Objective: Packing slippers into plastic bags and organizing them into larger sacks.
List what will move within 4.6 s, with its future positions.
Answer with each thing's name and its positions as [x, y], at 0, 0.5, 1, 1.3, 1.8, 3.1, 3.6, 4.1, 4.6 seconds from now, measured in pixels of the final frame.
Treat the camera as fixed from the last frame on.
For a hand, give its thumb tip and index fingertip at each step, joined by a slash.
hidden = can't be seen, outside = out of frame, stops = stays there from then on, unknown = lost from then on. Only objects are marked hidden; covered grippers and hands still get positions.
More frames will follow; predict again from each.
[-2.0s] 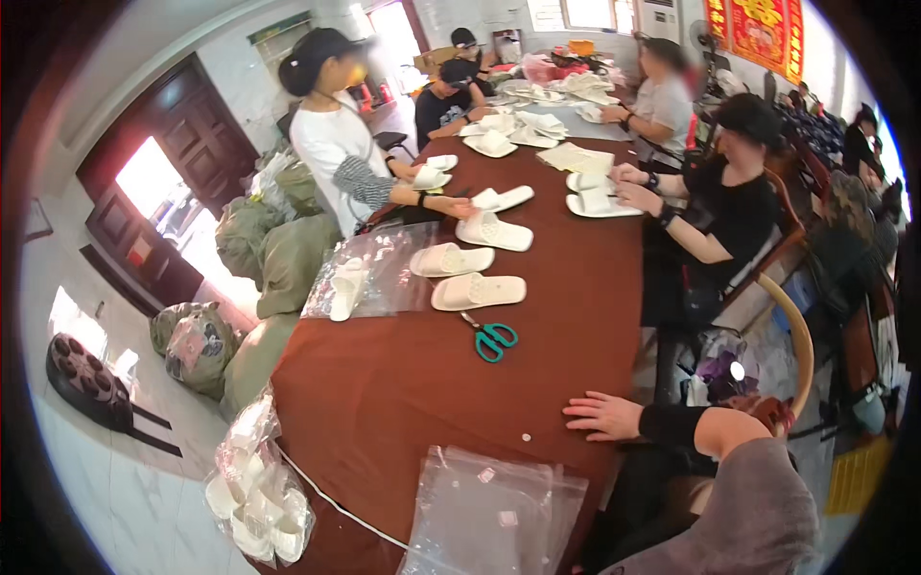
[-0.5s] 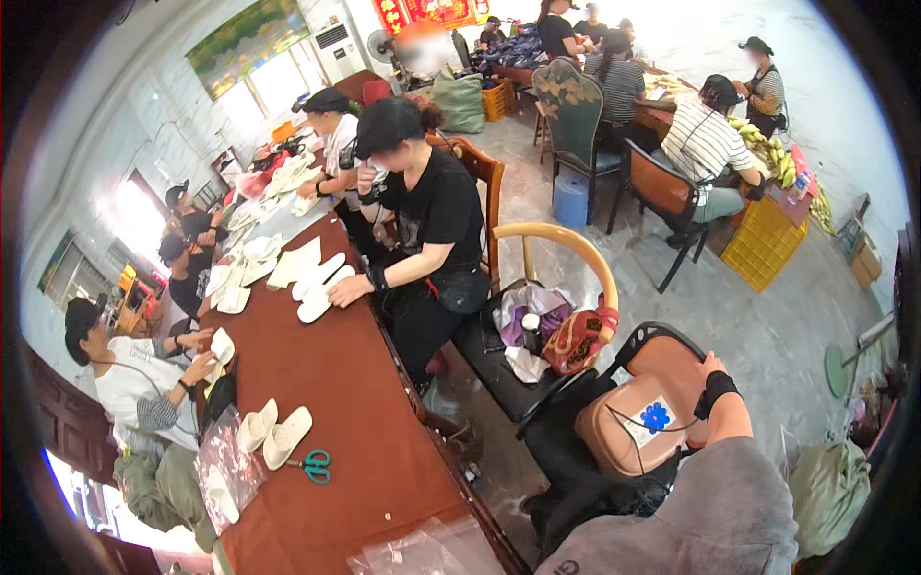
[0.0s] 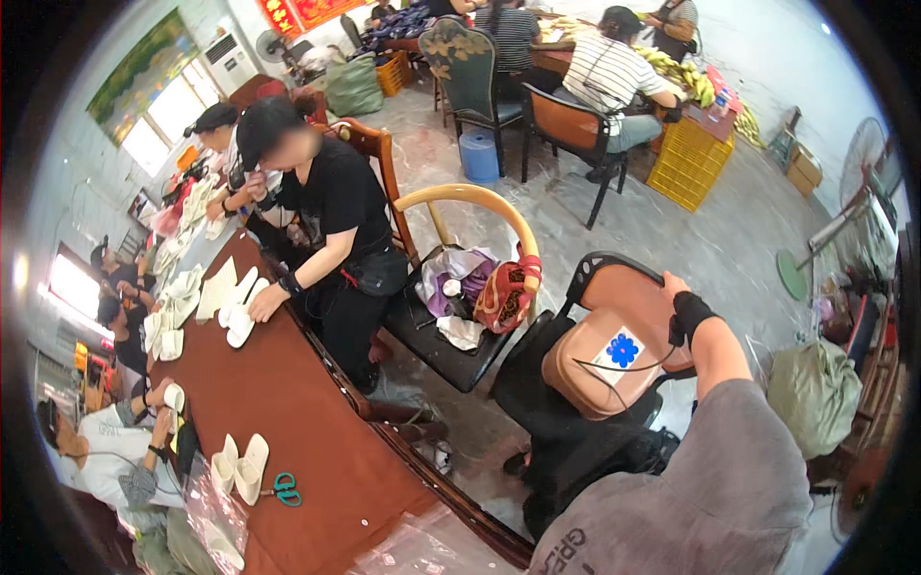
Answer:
brown chair with black frame: [619, 331] [623, 296] [604, 353] [604, 353] hidden hidden hidden hidden hidden
right hand: [662, 288]/[664, 281] [651, 253]/[655, 249] [623, 208]/[624, 196] [416, 357]/[393, 359] [417, 528]/[410, 523] [437, 549]/[429, 559] [429, 562]/[421, 570] [435, 562]/[429, 568] [440, 552]/[436, 563]

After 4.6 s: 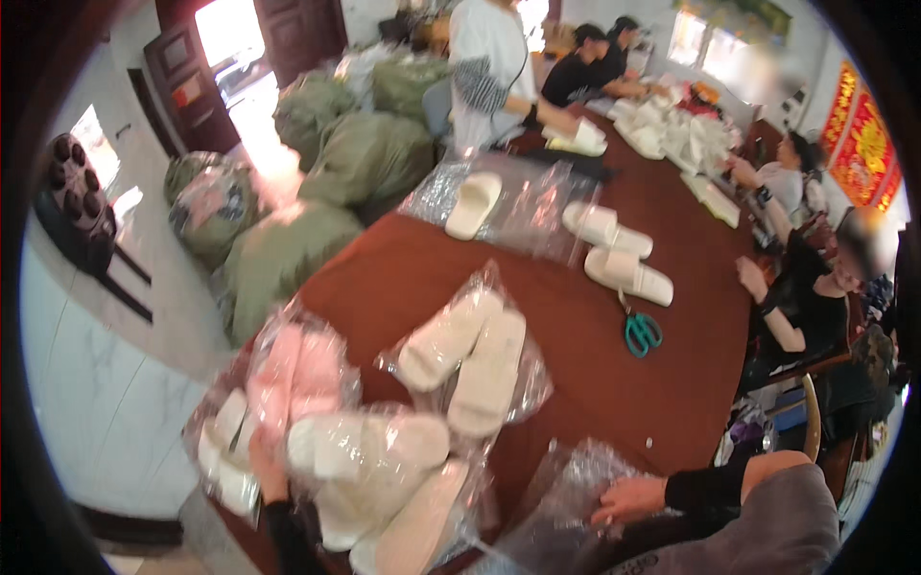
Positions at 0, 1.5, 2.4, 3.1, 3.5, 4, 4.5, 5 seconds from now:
pair of cream slippers: [468, 356] [568, 445] [539, 467] [533, 473] [528, 476] [552, 496] [623, 502] [638, 443]
clear plastic bag: [469, 356] [572, 473] [533, 498] [528, 497] [524, 498] [545, 522] [575, 537] [564, 523]
left hand: [273, 441]/[256, 428] [537, 531]/[535, 514] outside/[512, 573] outside outside outside outside [533, 573]/[505, 567]
right hand: [616, 522]/[596, 521] [589, 521]/[576, 515] [627, 428]/[622, 428] [563, 441]/[555, 426] [532, 430]/[523, 402] [567, 466]/[551, 444] [654, 452]/[640, 445] [675, 405]/[672, 397]

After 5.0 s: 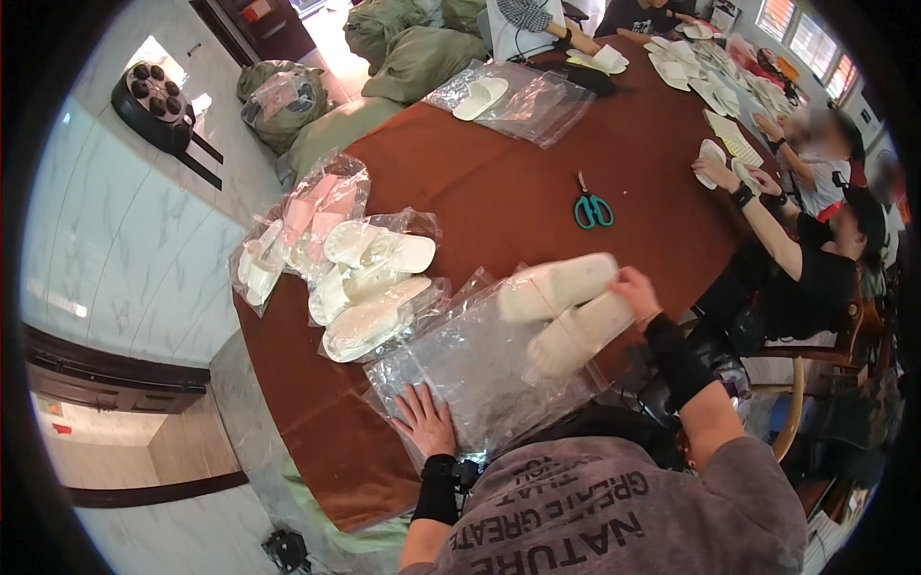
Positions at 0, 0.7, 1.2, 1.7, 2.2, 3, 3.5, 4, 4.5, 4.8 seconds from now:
pair of cream slippers: [568, 312] [551, 324] [581, 169] [618, 160] stops
pair of cream slippers: [376, 319] [376, 319] [376, 319] [376, 319] [364, 322] [479, 374] stops
clear plastic bag: [383, 321] [383, 321] [383, 321] [383, 321] [368, 318] [483, 370] [493, 366] [493, 364] [489, 352] [484, 351]
right hand: [608, 285]/[610, 279] [587, 295]/[588, 293] [625, 182]/[623, 183] [570, 238]/[573, 214] [398, 315]/[376, 299] [465, 309]/[462, 304] [553, 331]/[561, 333] [536, 356]/[545, 357] [519, 368]/[528, 365] [527, 351]/[522, 355]

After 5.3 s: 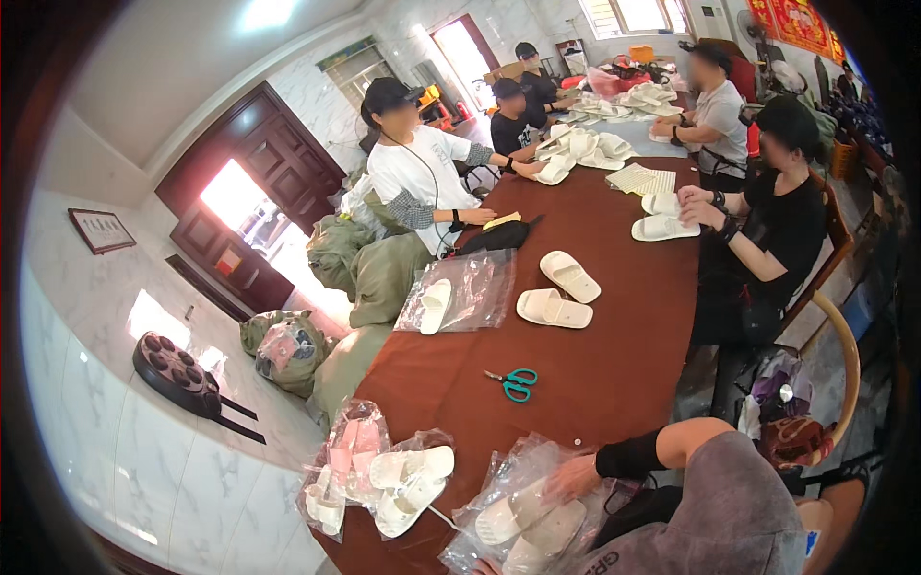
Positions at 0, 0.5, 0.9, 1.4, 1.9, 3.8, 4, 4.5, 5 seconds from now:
pair of cream slippers: [530, 523] [521, 536] [530, 532] [527, 536] [521, 538] [577, 311] stops
pair of white slippers: [409, 484] [409, 484] [409, 484] [409, 484] [409, 484] [409, 484] [409, 484] [404, 488] [384, 498]
clear plastic bag: [527, 506] [522, 518] [525, 513] [522, 518] [518, 518] [518, 529] stops
clear plastic bag: [412, 480] [412, 480] [412, 480] [412, 480] [412, 480] [412, 480] [412, 480] [407, 482] [388, 491]
left hand: [520, 570]/[488, 558] outside/[499, 567] [521, 566]/[481, 561] outside [501, 573]/[483, 564] [497, 569]/[476, 559] [506, 563]/[484, 556] [510, 563]/[488, 555] unknown
right hand: [566, 498]/[542, 503] [549, 542]/[533, 550] [542, 544]/[537, 542] [552, 544]/[544, 536] [538, 546]/[534, 543] [560, 504]/[534, 500] [549, 491]/[545, 486] [437, 456]/[418, 447] [378, 455]/[378, 456]

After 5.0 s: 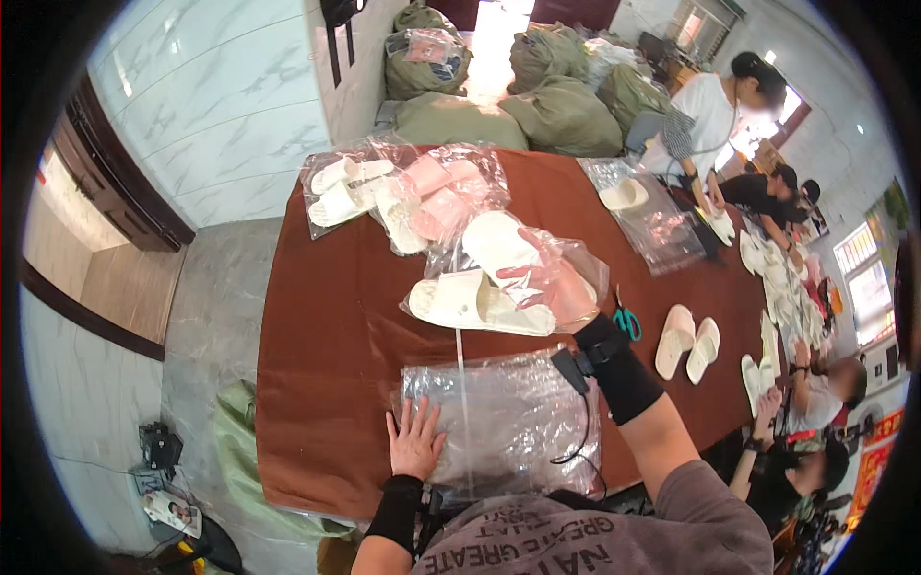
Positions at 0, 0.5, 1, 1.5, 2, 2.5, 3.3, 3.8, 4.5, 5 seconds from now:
pair of white slippers: [492, 280] [515, 420] [505, 416] [488, 426] [493, 408] [523, 403] [661, 358] [705, 307] stops
clear plastic bag: [508, 280] [522, 421] [511, 419] [489, 424] [501, 407] stops
right hand: [553, 245]/[522, 236] [565, 432]/[552, 405] [518, 432]/[500, 402] [497, 437]/[486, 434] [496, 431]/[487, 416] [540, 429]/[535, 422] [704, 359]/[702, 351] [573, 412]/[572, 387] [576, 417]/[572, 391] [551, 432]/[544, 407]

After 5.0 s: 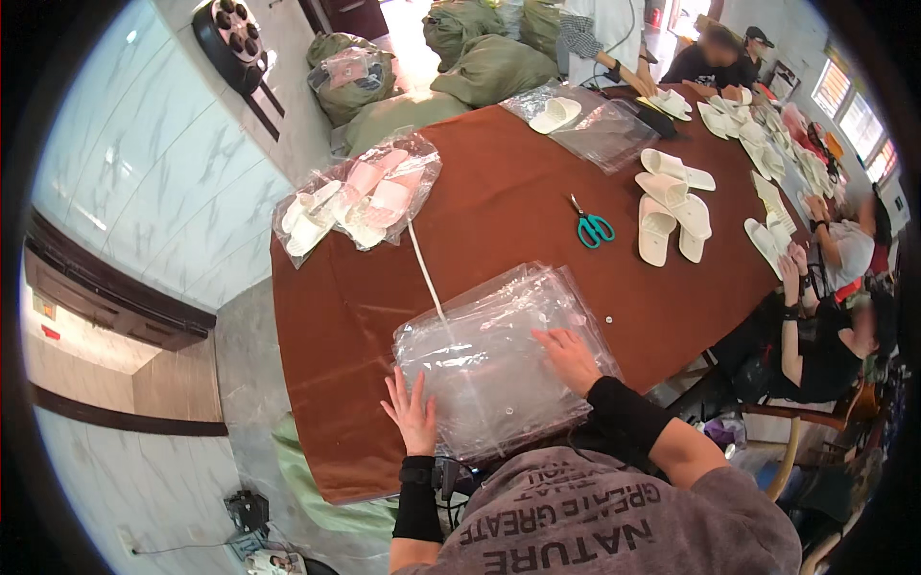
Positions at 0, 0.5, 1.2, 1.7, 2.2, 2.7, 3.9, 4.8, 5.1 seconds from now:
bagged pink slippers: [384, 184] [384, 184] [384, 184] [384, 184] [384, 184] [394, 181] [483, 369] [491, 362] [495, 357]
left hand: [430, 400]/[420, 372] [447, 394]/[437, 368] [450, 383]/[438, 361] [447, 389]/[433, 363] [440, 398]/[431, 372] [372, 192]/[363, 179] [433, 407]/[429, 390] [412, 359]/[419, 356] [413, 367]/[419, 365]
right hand: [554, 357]/[536, 333] [584, 345]/[582, 323] [544, 356]/[538, 335] [552, 316]/[560, 297] [514, 359]/[505, 333] [519, 362]/[511, 334] [514, 361]/[503, 331] [521, 353]/[512, 326] [556, 339]/[544, 324]

